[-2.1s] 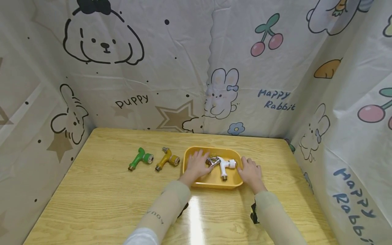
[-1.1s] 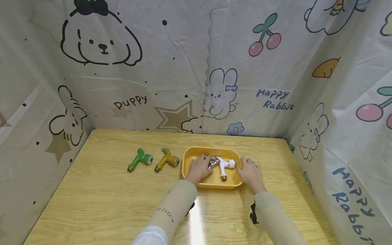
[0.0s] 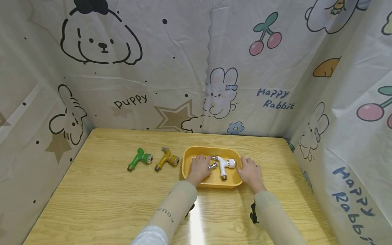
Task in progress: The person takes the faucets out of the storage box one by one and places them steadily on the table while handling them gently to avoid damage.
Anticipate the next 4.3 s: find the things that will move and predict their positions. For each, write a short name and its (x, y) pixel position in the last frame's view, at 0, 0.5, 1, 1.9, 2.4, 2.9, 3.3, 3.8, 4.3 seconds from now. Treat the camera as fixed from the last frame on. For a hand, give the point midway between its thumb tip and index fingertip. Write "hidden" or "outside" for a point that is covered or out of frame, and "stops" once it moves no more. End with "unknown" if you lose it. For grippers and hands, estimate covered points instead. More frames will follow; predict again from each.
chrome metal faucet: (210, 165) (209, 167) (209, 162) (203, 157) (196, 157) (188, 160) (180, 165) (175, 173) (170, 180)
left hand: (206, 164) (205, 165) (206, 162) (200, 155) (194, 156) (185, 158) (179, 162) (174, 169) (169, 176)

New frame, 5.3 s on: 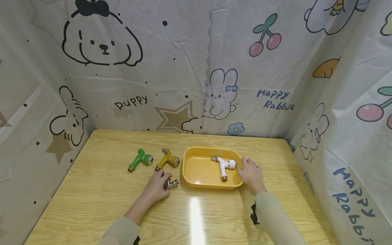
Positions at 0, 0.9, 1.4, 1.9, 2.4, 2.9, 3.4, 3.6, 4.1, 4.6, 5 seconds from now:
left hand: (167, 181) (167, 181) (170, 176) (187, 164) (205, 163) (214, 164) (218, 164) (220, 166) (220, 168) stops

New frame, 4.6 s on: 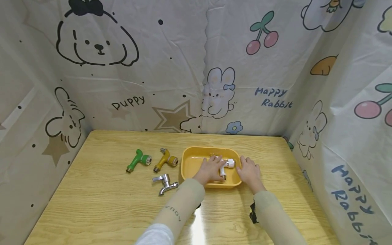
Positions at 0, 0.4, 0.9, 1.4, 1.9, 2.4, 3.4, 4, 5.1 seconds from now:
white plastic faucet: (223, 165) (223, 166) (222, 167) (220, 167) (218, 167) (217, 167) (215, 163) (214, 163) (197, 161)
left hand: (221, 168) (221, 169) (219, 169) (217, 169) (215, 171) (215, 171) (212, 167) (211, 167) (195, 165)

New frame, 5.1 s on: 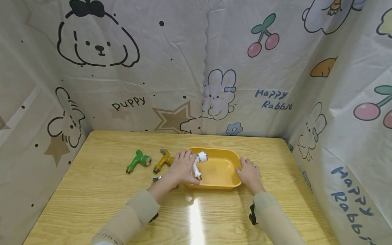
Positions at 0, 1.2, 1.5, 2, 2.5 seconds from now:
white plastic faucet: (197, 163) (161, 168) (153, 170) (143, 176) (139, 179)
left hand: (195, 167) (162, 172) (154, 174) (144, 180) (141, 181)

